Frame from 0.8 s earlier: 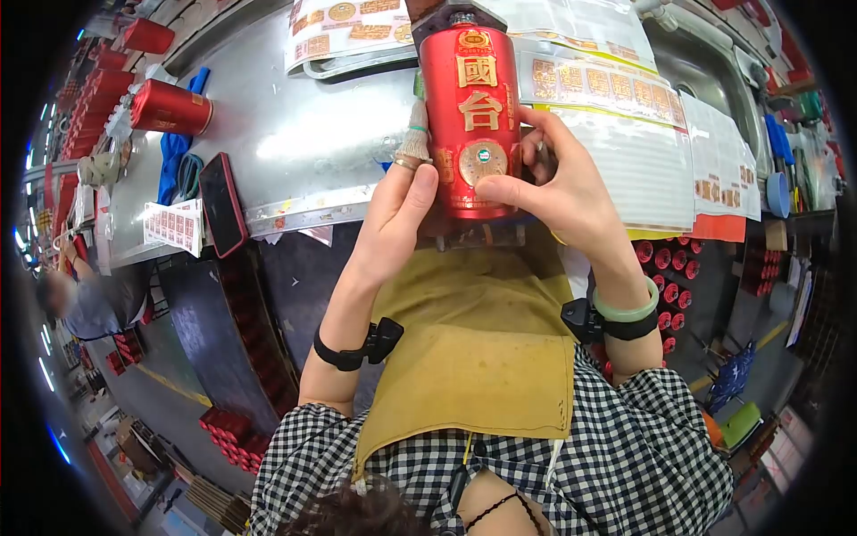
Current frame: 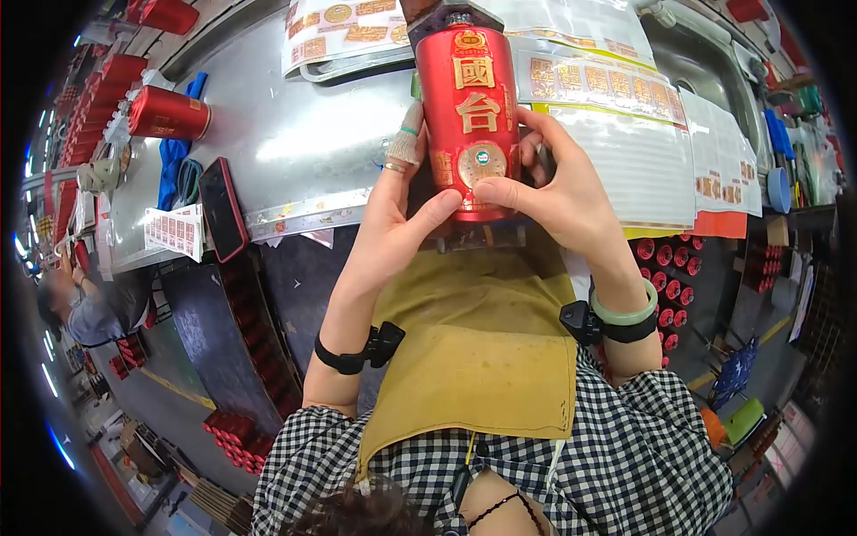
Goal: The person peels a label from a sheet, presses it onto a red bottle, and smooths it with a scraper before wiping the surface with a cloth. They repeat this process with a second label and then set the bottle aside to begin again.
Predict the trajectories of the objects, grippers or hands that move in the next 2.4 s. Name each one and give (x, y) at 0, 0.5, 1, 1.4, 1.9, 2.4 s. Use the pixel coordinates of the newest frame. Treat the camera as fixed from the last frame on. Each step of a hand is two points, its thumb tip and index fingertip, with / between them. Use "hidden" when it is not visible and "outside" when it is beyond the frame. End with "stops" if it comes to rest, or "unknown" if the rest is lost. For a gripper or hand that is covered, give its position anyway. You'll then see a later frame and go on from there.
small dark scraper: (544, 158) (549, 162) (554, 162) (555, 178) (561, 170) (566, 183)
left hand: (458, 190)/(420, 116) (462, 222)/(433, 161) (461, 210)/(447, 186) (461, 211)/(449, 189) (491, 229)/(495, 197) (448, 220)/(427, 179)
right hand: (475, 190)/(512, 115) (488, 175)/(510, 117) (505, 158)/(513, 116) (499, 198)/(512, 125) (530, 151)/(516, 124) (531, 171)/(522, 141)

